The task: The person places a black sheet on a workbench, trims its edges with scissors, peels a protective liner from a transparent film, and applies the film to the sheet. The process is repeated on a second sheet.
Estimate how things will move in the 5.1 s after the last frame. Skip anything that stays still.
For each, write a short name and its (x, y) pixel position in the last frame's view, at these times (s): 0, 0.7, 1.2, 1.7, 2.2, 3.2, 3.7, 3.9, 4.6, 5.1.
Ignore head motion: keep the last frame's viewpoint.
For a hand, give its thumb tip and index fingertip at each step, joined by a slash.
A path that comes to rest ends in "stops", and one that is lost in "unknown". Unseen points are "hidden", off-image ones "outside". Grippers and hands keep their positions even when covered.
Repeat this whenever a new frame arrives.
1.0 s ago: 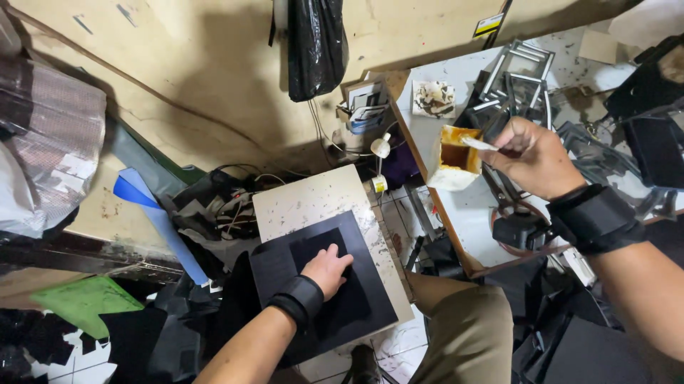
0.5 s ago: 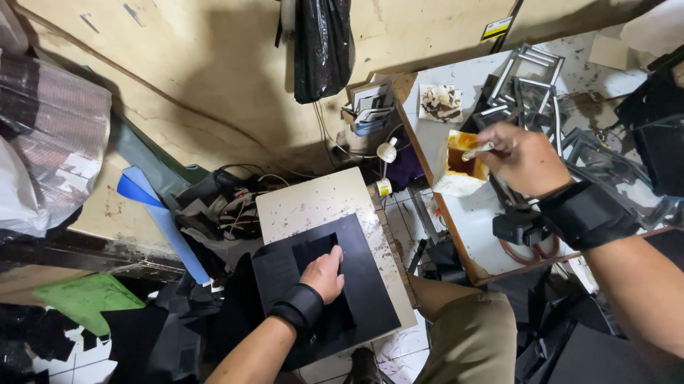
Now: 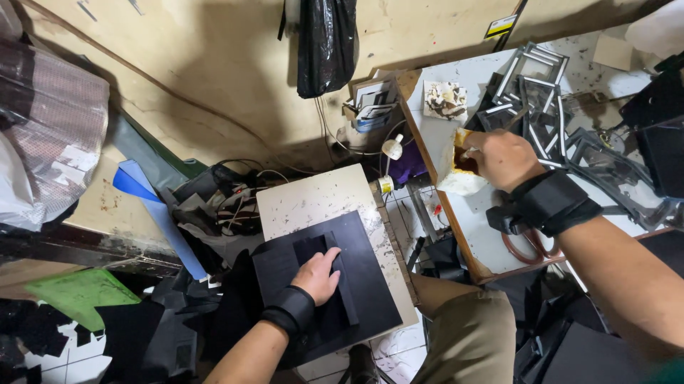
small white glue spatula: (470, 154) (467, 156) (482, 157) (357, 225) (344, 216) (352, 243) (361, 283) (364, 296) (400, 280) (445, 253)
left hand: (338, 274)/(339, 250) (343, 282)/(335, 248) (344, 280)/(334, 244) (339, 278)/(327, 244) (339, 278)/(329, 243) (338, 279)/(327, 247) (340, 279)/(328, 245) (340, 280)/(329, 246) (335, 267)/(311, 232) (354, 292)/(336, 235)
right hand: (471, 157)/(469, 155) (473, 161)/(468, 158) (490, 150)/(484, 146) (360, 225)/(353, 220) (345, 216)/(343, 214) (354, 243)/(353, 242) (374, 282)/(365, 281) (376, 295)/(367, 296) (410, 281)/(401, 278) (455, 257)/(450, 246)

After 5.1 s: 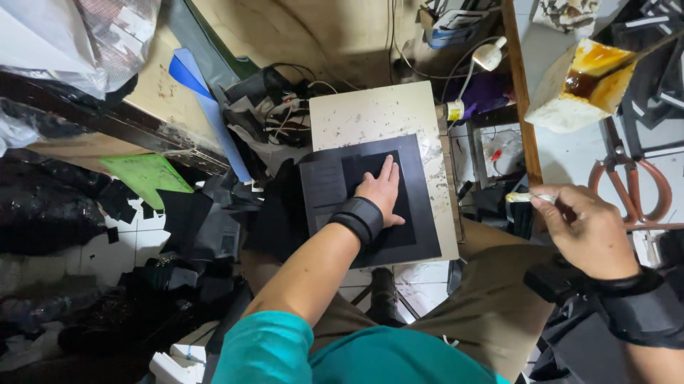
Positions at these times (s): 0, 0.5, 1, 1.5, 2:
small white glue spatula: (526, 197) (560, 185) (554, 184) (560, 177) (552, 176)
left hand: (402, 225)/(394, 164) (410, 234)/(398, 156) (409, 241)/(399, 160) (327, 193)/(294, 166) (322, 180)/(315, 157)
right hand: (538, 203)/(534, 190) (565, 194)/(567, 188) (560, 195)/(566, 191) (565, 186)/(573, 178) (558, 186)/(567, 164)

